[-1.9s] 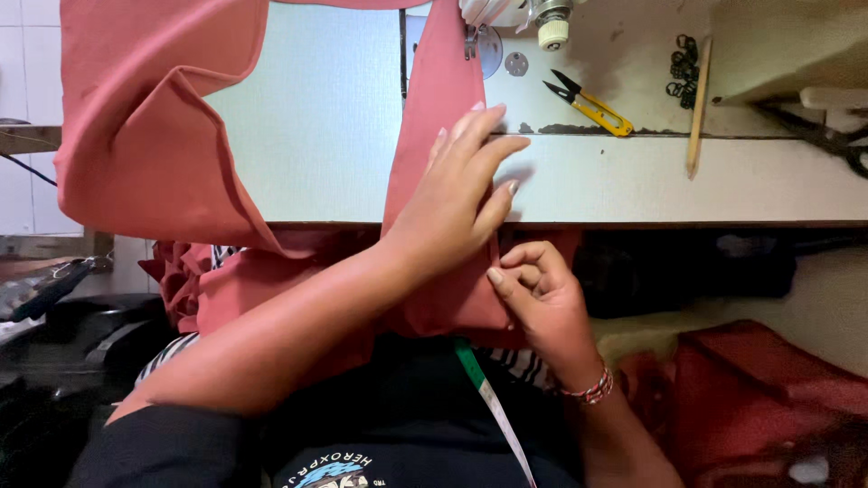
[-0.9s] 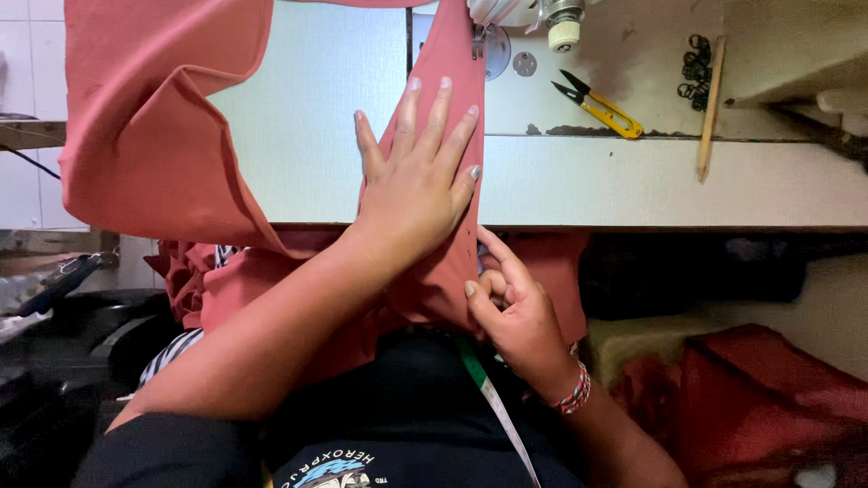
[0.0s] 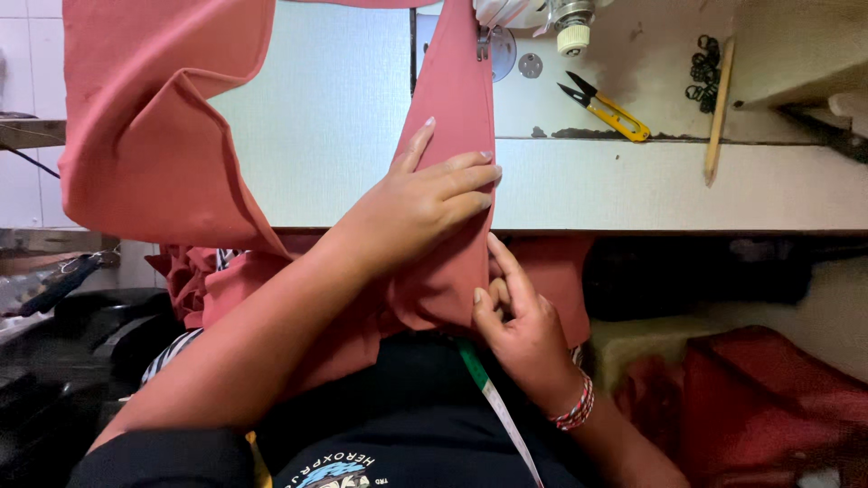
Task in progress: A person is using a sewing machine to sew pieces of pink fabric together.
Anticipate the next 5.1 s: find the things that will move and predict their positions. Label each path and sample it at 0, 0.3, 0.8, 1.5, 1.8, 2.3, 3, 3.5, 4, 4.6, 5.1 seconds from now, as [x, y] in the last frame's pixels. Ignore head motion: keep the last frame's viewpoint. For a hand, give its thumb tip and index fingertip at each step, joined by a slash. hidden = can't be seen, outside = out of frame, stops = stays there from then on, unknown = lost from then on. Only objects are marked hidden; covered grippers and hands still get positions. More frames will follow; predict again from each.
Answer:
pink fabric garment: [454, 142] [454, 145] [453, 137] [445, 193] [452, 197] [472, 248] [454, 164] [467, 173] [447, 185] [443, 159] [447, 225]
left hand: [468, 202]/[476, 204] [461, 204]/[469, 207] [452, 195]/[461, 197] [455, 130]/[472, 124] [463, 116]/[482, 113] [510, 186]/[534, 173] [512, 265]/[487, 271] [440, 266]/[446, 266] [408, 253]/[412, 238] [432, 235]/[448, 202] [461, 140]/[447, 84]
right hand: [477, 294]/[489, 237] [477, 296]/[484, 238] [472, 289]/[476, 230] [486, 244]/[489, 187] [481, 269]/[500, 257] [523, 274]/[535, 273] [531, 280]/[534, 271] [550, 252]/[545, 243] [528, 256]/[529, 249] [485, 291]/[496, 234] [484, 293]/[490, 234]

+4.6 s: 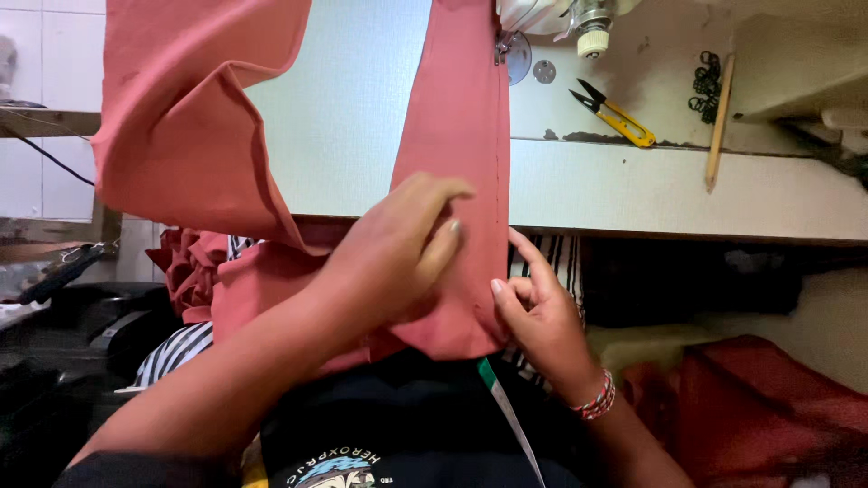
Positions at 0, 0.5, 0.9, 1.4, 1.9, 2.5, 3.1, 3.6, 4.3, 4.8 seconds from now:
pink fabric garment: [461, 156] [460, 220] [464, 238] [460, 245] [455, 251] [451, 234] [451, 195] [468, 223] [470, 234] [487, 235]
left hand: [451, 225]/[466, 194] [477, 139]/[466, 86] [498, 164]/[493, 105] [481, 188]/[490, 185] [470, 209]/[477, 204] [477, 177]/[480, 174] [472, 125]/[493, 109] [508, 164]/[515, 164] [509, 183]/[522, 170] [515, 174]/[523, 166]
right hand: [495, 285]/[507, 231] [494, 287]/[501, 231] [499, 293]/[505, 235] [491, 295]/[500, 238] [487, 298]/[490, 242] [492, 268]/[492, 212] [490, 253]/[505, 240] [509, 279]/[523, 280] [513, 224]/[514, 222] [857, 386]/[851, 375]

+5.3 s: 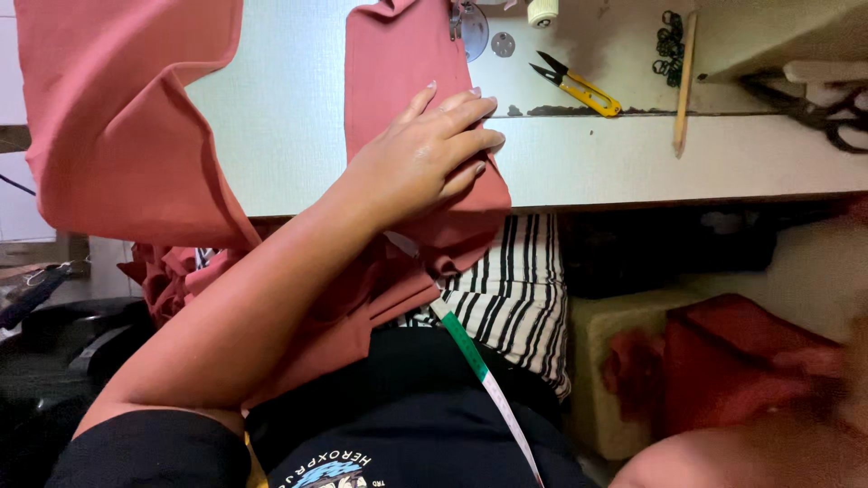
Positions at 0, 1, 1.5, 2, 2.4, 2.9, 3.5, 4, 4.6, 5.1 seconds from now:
pink fabric garment: [454, 214] [457, 211] [457, 231] [454, 242] [443, 220] [431, 209] [437, 223] [427, 227] [420, 211] [416, 182]
left hand: [477, 162]/[490, 147] [483, 158]/[492, 153] [489, 172]/[486, 176] [478, 184]/[493, 172] [453, 148]/[449, 91] [455, 135]/[420, 58] [451, 161]/[459, 127] [431, 176]/[442, 177] [435, 138]/[441, 136] [435, 95]/[443, 90]
right hand: [864, 313]/[803, 336] [484, 245]/[497, 238] [499, 282]/[515, 282] [502, 279]/[506, 289] [482, 279]/[488, 248] [473, 290]/[479, 226] [472, 297]/[477, 229] [466, 298]/[464, 237] [466, 258]/[463, 198] [466, 238]/[481, 191]

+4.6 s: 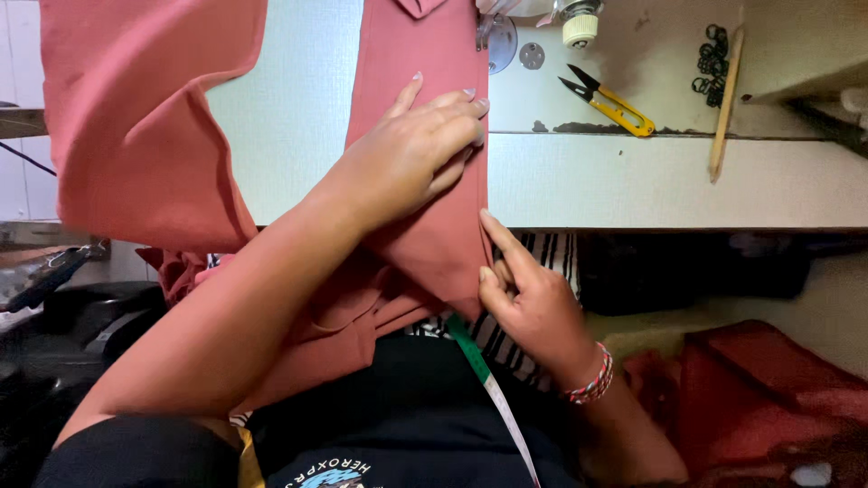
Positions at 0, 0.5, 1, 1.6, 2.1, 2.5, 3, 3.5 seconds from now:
pink fabric garment: [441, 224] [438, 194] [479, 200] [473, 209] [469, 217] [464, 217] [475, 225] [467, 242]
left hand: [461, 150]/[467, 148] [463, 105]/[472, 99] [471, 169]/[486, 128] [463, 173]/[464, 125] [456, 167]/[456, 117] [456, 166]/[456, 116] [481, 169]/[476, 111] [496, 189]/[484, 107]
right hand: [485, 274]/[486, 212] [487, 253]/[504, 206] [489, 250]/[500, 264] [498, 254]/[513, 243] [522, 290]/[538, 292] [518, 301]/[520, 301] [512, 298]/[521, 271] [501, 314]/[508, 242]

